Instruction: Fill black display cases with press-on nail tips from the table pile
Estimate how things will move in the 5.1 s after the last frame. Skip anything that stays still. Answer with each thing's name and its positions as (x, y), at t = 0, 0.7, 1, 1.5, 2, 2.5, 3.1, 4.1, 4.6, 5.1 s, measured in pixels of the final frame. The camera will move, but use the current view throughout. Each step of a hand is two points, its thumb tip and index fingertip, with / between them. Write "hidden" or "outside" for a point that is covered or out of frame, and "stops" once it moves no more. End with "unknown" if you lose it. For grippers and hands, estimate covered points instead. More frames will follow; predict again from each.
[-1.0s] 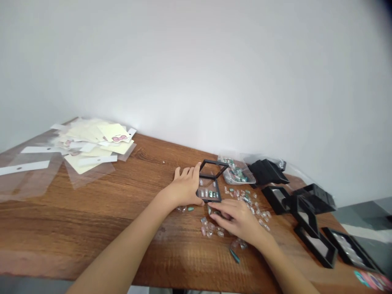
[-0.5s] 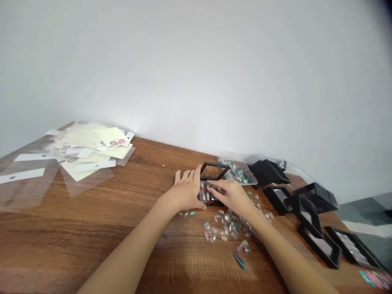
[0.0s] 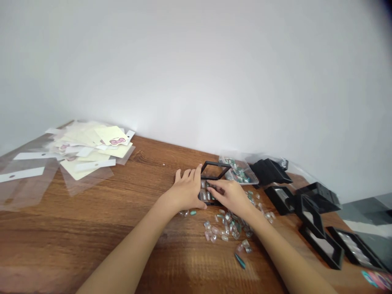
small teal nail tip: (193, 212) (192, 213) (193, 213) (197, 218) (195, 223) (198, 221) (215, 188) (215, 187) (218, 182) (218, 182)
left hand: (205, 208)/(204, 163) (203, 199)/(203, 162) (201, 197)/(204, 162) (203, 200)/(206, 163) (206, 200)/(206, 164) (207, 200)/(206, 163) (206, 208)/(207, 167) (207, 209)/(206, 167) (204, 202)/(204, 164) (205, 202)/(205, 165)
right hand: (210, 188)/(207, 183) (199, 216)/(197, 213) (197, 215)/(199, 215) (202, 217)/(204, 221) (197, 228)/(197, 223) (202, 223)/(201, 219) (218, 190)/(215, 188) (220, 188)/(217, 185) (244, 238)/(236, 232) (240, 253)/(235, 247)

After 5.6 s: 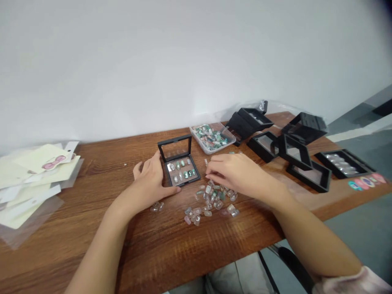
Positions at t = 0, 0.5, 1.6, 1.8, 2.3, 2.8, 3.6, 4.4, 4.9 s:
right hand: (210, 175)/(212, 177) (205, 175)/(206, 177) (216, 189)/(209, 192) (214, 191)/(211, 192) (211, 200)/(208, 200) (215, 212)/(205, 199) (216, 197)/(206, 195) (204, 183)/(201, 176) (212, 203)/(206, 195)

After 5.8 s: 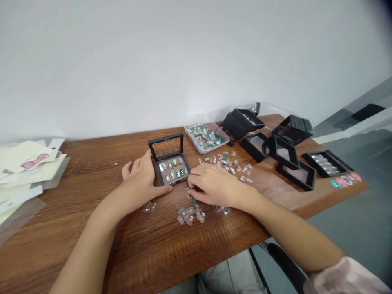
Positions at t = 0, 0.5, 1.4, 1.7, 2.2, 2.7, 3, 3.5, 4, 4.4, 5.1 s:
black hinged display case with nail tips: (169, 159) (169, 159) (169, 159) (173, 164) (179, 169) (179, 169) (179, 170) (179, 170) (179, 170) (175, 168) (167, 164)
glittery green nail tip: (187, 189) (185, 191) (187, 190) (189, 181) (187, 170) (186, 171) (184, 170) (184, 170) (184, 170) (184, 170) hidden
left hand: (170, 184)/(161, 151) (170, 184)/(160, 152) (171, 187)/(160, 152) (172, 189)/(164, 153) (177, 194)/(168, 150) (178, 195)/(168, 150) (178, 196)/(168, 151) (178, 196)/(169, 151) (177, 195)/(169, 153) (174, 190)/(166, 154) (164, 176)/(158, 152)
right hand: (190, 190)/(196, 188) (186, 190)/(193, 188) (191, 192)/(191, 190) (193, 183)/(191, 181) (192, 172)/(191, 169) (191, 172)/(190, 169) (193, 172)/(192, 168) (194, 172)/(192, 169) (202, 157)/(199, 157) (197, 164)/(185, 140) (193, 173)/(178, 155)

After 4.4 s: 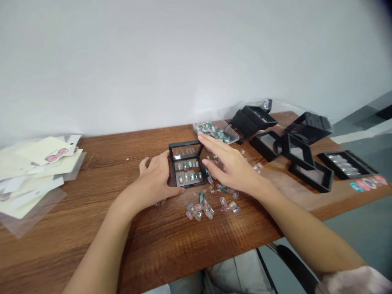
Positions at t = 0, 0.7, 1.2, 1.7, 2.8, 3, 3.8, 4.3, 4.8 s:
black hinged display case with nail tips: (187, 164) (178, 160) (177, 159) (177, 159) (195, 166) (201, 172) (329, 140) (358, 163) (349, 162)
left hand: (183, 187)/(175, 151) (173, 172)/(168, 149) (172, 172)/(167, 149) (177, 170)/(168, 149) (186, 181)/(176, 145) (189, 183)/(181, 147) (184, 170)/(182, 146) (191, 178)/(189, 154) (191, 178)/(189, 155)
right hand: (207, 161)/(196, 137) (202, 170)/(188, 152) (198, 180)/(184, 169) (197, 182)/(183, 169) (200, 189)/(202, 140) (203, 197)/(197, 147) (302, 157)/(355, 121) (346, 163)/(385, 154) (337, 161)/(367, 153)

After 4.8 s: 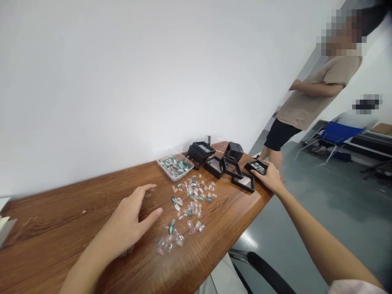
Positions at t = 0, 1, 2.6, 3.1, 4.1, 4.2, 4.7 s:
empty black hinged display case: (232, 167) (230, 163) (157, 187) (157, 192) (164, 176) (165, 175) (156, 179)
left hand: (157, 209)/(154, 188) (158, 207)/(155, 187) (135, 191)/(142, 173) (156, 191)/(138, 174) (156, 189)/(139, 177) (156, 189)/(140, 178) (141, 188)/(125, 175)
right hand: (252, 170)/(262, 161) (227, 175)/(224, 151) (159, 201)/(165, 162) (163, 190)/(157, 172) (166, 176)/(169, 159) (167, 177)/(170, 159) (169, 180)/(170, 158)

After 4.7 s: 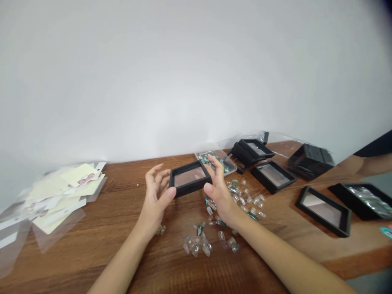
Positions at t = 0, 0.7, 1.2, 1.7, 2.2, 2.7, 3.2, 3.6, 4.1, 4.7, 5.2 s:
empty black hinged display case: (190, 178) (179, 191) (185, 197) (186, 195) (186, 196) (187, 196) (180, 195) (172, 184) (179, 174) (184, 177) (185, 177)
left hand: (173, 185)/(163, 167) (166, 185)/(154, 167) (177, 191)/(162, 170) (189, 195)/(175, 171) (189, 194)/(174, 171) (188, 194)/(175, 171) (180, 187)/(170, 169) (164, 176)/(157, 164) (165, 193)/(156, 158) (176, 202)/(163, 160) (182, 203)/(169, 164)
right hand: (202, 185)/(207, 157) (182, 210)/(189, 171) (185, 212)/(188, 174) (184, 209)/(191, 174) (185, 207)/(198, 185) (184, 207)/(198, 188) (193, 190)/(198, 179) (190, 194)/(195, 179) (212, 160)/(205, 168) (210, 160)/(209, 162) (205, 165)/(206, 160)

